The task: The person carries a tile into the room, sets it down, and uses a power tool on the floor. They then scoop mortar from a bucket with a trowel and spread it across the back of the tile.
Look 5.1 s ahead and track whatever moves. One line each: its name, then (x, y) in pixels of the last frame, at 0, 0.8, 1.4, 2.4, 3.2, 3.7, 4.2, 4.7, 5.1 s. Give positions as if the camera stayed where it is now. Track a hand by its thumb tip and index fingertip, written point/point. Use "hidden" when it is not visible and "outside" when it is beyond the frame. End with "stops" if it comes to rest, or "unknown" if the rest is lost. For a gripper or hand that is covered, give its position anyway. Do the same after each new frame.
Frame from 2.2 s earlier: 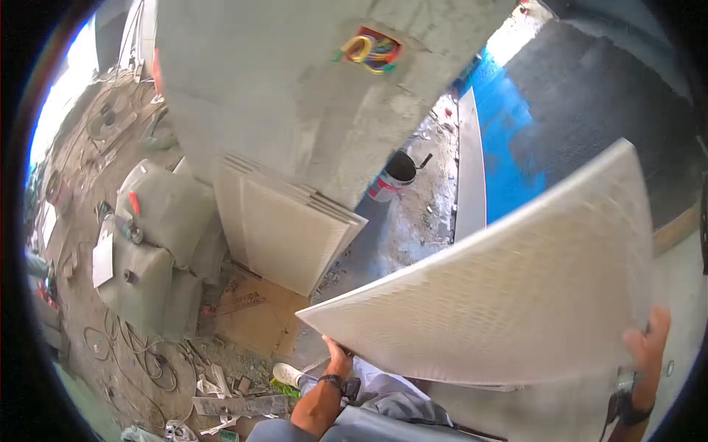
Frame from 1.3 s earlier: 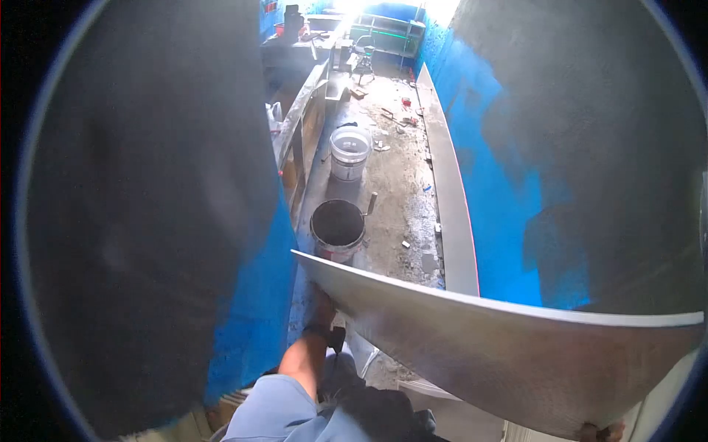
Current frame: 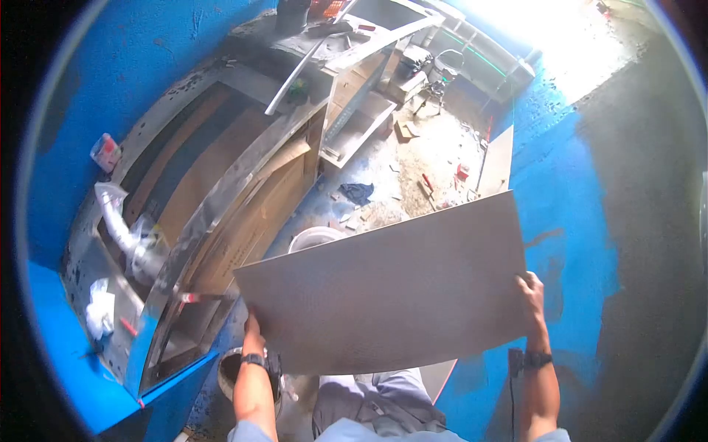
large rectangular tile: (393, 293) (326, 263) (329, 265) (352, 212) stops
left hand: (256, 309)/(255, 308) (269, 317)/(254, 315) (289, 313)/(285, 319) (452, 161)/(448, 164) (457, 70)/(454, 70) (454, 66)/(445, 64) (451, 69)/(442, 69) (454, 69)/(445, 69) (451, 65)/(441, 64)
right hand: (519, 277)/(518, 275) (384, 202)/(388, 210) (428, 251)/(432, 251) (524, 203)/(523, 207) (496, 94)/(494, 99) (462, 71)/(460, 76) (459, 69)/(453, 74) (457, 70)/(452, 76) (462, 76)/(459, 83)

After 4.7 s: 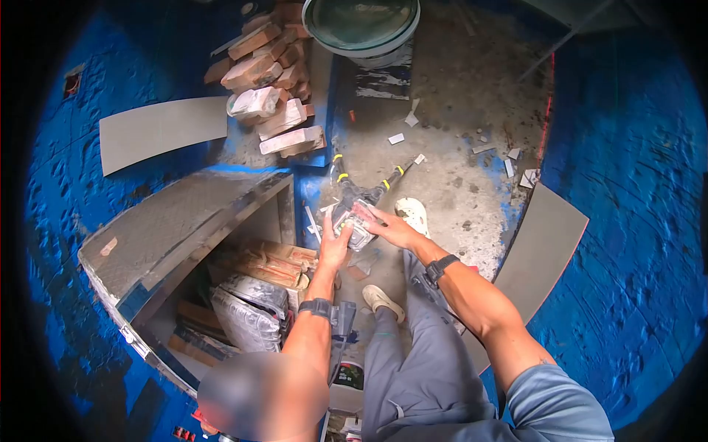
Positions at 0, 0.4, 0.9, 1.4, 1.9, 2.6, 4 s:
laser level on tripod: (357, 227) (354, 225) (354, 225) (354, 225) (354, 225) (345, 221) (372, 211)
left hand: (351, 223)/(333, 208) (333, 238)/(306, 226) (342, 377)/(340, 368) (380, 407)/(383, 404) (378, 409)/(382, 402) (395, 416)/(393, 408) (379, 393)/(379, 381)
right hand: (365, 227)/(370, 207) (395, 229)/(404, 210) (456, 303)/(469, 283) (350, 362)/(348, 340) (366, 309)/(365, 277) (336, 260)/(337, 216) (366, 272)/(365, 206)

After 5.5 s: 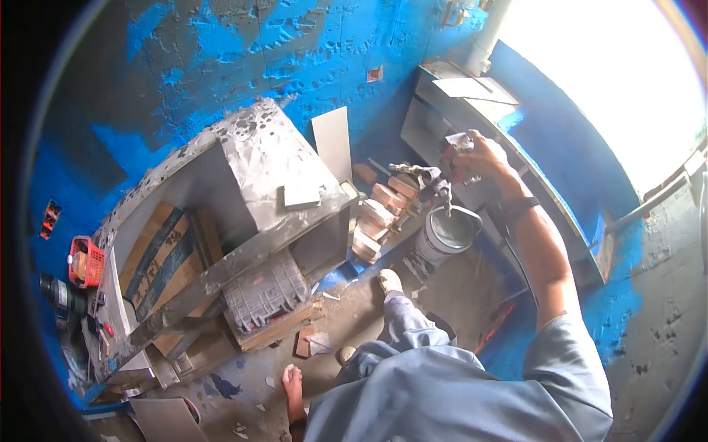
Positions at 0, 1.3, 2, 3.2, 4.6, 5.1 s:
laser level on tripod: (458, 151) (410, 109) (408, 124) hidden hidden hidden
left hand: (296, 368)/(296, 367) (331, 170)/(314, 169) (329, 174)/(312, 174) (356, 421)/(351, 423) outside outside
right hand: (460, 162)/(469, 135) (408, 114)/(414, 108) (407, 128)/(414, 122) (343, 319)/(345, 318) (215, 436)/(214, 430) outside

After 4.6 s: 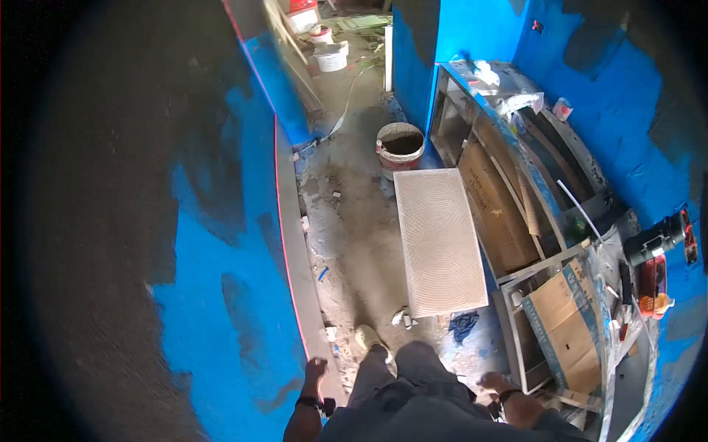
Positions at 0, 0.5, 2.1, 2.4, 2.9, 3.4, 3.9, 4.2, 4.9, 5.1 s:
trowel: (381, 147) (381, 147) (401, 145) (385, 137) (415, 130) (388, 149) (416, 137) (409, 168) (396, 128) (398, 126)
left hand: (329, 363)/(325, 363) (312, 255)/(311, 261) (346, 132)/(346, 135) (345, 131)/(345, 135) (344, 128)/(345, 131) (350, 123)/(351, 124) (350, 124)/(350, 125) (351, 121)/(351, 122) (352, 127)/(353, 127) (352, 128)/(352, 128)
right hand: (476, 383)/(481, 382) (417, 247)/(420, 255) (400, 147)/(399, 148) (388, 133)/(393, 134) (414, 126)/(416, 127) (386, 145)/(387, 147) (415, 132)/(418, 134) (408, 166)/(406, 165) (399, 127)/(399, 127) (400, 125)/(399, 125)

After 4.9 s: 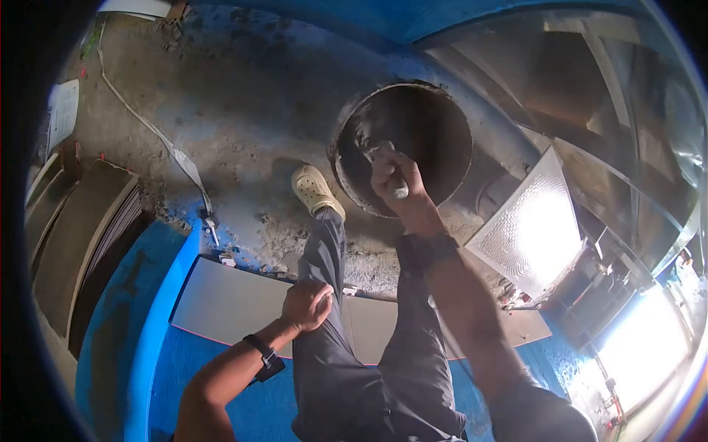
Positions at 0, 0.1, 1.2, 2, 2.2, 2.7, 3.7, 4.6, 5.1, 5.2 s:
trowel: (374, 146) (398, 162) (389, 157) (448, 138) (419, 141) (381, 161) (542, 276) hidden hidden hidden
left hand: (331, 298)/(329, 293) (335, 301)/(332, 295) (322, 302)/(321, 297) (330, 300)/(328, 295) (318, 298)/(318, 293) (304, 291)/(307, 284) (379, 313)/(376, 308) (313, 307)/(313, 302) (289, 288)/(292, 281) (290, 286)/(292, 280)
right hand: (394, 151)/(395, 155) (420, 172)/(414, 176) (399, 193)/(398, 178) (451, 170)/(449, 164) (428, 152)/(429, 148) (370, 159)/(374, 155) (530, 313)/(536, 301) (446, 154)/(446, 154) (396, 170)/(391, 161) (383, 168)/(379, 155)

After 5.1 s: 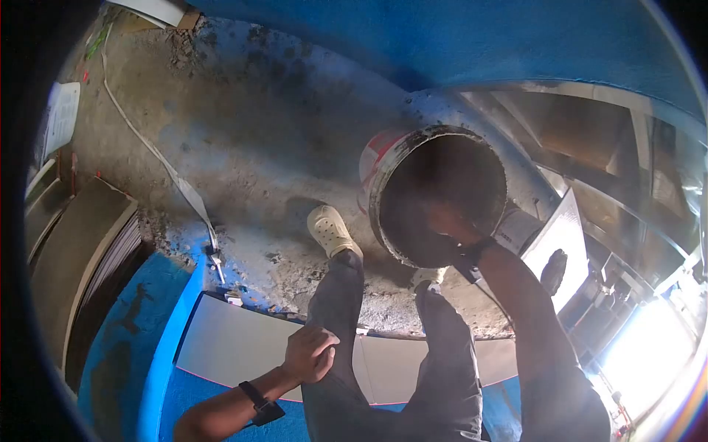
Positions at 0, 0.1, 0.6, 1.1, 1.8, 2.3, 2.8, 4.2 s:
trowel: hidden hidden (438, 204) (564, 309) (538, 256) hidden hidden (576, 312)
left hand: (333, 349)/(335, 342) (334, 348)/(337, 341) (376, 361)/(377, 355) (414, 358)/(410, 357) (397, 359)/(395, 355) (347, 357)/(348, 351) (335, 346)/(338, 337) (408, 361)/(406, 359)
right hand: (426, 216)/(421, 206) (417, 215)/(412, 202) (436, 243)/(442, 226) (558, 343)/(563, 332) (548, 290)/(548, 281) (473, 221)/(471, 215) (435, 243)/(432, 240) (560, 347)/(563, 342)

